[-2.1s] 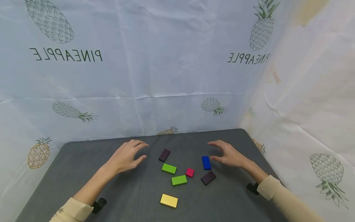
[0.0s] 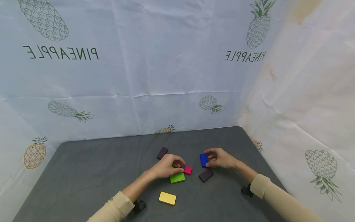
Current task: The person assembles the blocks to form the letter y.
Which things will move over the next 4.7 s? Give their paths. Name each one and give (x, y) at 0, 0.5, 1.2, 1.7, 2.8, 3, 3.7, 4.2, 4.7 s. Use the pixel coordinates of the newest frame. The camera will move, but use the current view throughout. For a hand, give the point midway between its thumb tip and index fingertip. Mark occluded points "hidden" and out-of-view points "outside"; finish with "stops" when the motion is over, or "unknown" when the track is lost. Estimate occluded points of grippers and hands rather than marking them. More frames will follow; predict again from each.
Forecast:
blue rectangular block: (204, 160) (204, 160) (204, 160) (204, 161) (201, 158) (198, 158) (193, 158) stops
right hand: (205, 161) (205, 161) (205, 162) (204, 161) (202, 159) (199, 159) (193, 160) stops

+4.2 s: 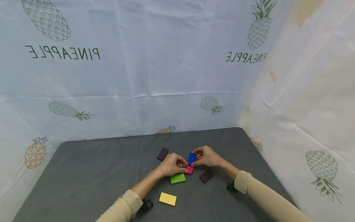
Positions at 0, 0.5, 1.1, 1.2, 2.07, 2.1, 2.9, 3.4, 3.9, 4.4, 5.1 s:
dark purple rectangular block: (206, 176) (206, 176) (206, 176) (206, 176) (206, 176) (206, 176) (206, 176) (206, 176) (206, 176) (206, 176) (204, 157)
right hand: (193, 161) (192, 161) (192, 160) (192, 160) (193, 160) (193, 159) (199, 160) (204, 167) (208, 176) (208, 178) (205, 159)

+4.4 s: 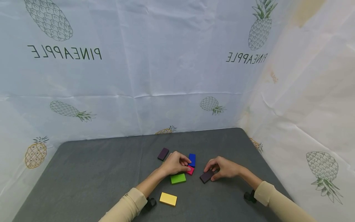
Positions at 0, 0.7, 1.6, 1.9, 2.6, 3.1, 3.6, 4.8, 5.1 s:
dark purple rectangular block: (207, 176) (204, 157) (197, 148) (195, 148) stops
right hand: (208, 179) (206, 159) (199, 149) (197, 150) (196, 149) (198, 150) (199, 150) (196, 147) (195, 147)

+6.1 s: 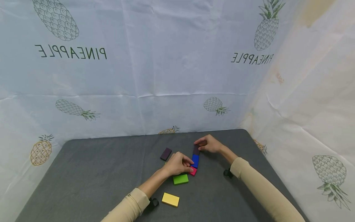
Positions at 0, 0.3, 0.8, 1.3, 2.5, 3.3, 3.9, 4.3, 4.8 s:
green rectangular block: hidden hidden hidden hidden (173, 169) (173, 169) (171, 168) (173, 165) (181, 164)
left hand: (193, 170) (194, 170) (194, 170) (193, 170) (188, 164) (174, 170) (173, 172) (176, 169) (183, 168)
right hand: (197, 148) (197, 148) (197, 148) (197, 148) (194, 163) (192, 169) stops

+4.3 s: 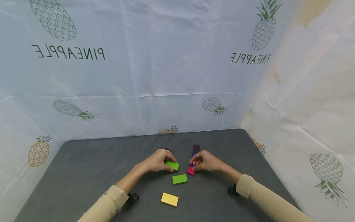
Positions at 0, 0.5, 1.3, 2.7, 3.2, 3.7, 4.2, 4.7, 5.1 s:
green rectangular block: (172, 165) (180, 164) stops
left hand: (175, 170) (182, 168) stops

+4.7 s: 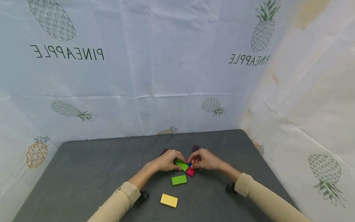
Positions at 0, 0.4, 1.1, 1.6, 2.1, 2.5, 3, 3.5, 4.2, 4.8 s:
dark purple rectangular block: (164, 152) (164, 152) (164, 152) (165, 155) (164, 155) (168, 152) (172, 154) stops
left hand: (184, 169) (184, 169) (172, 157) (163, 156) (164, 156) (168, 154) (172, 156) stops

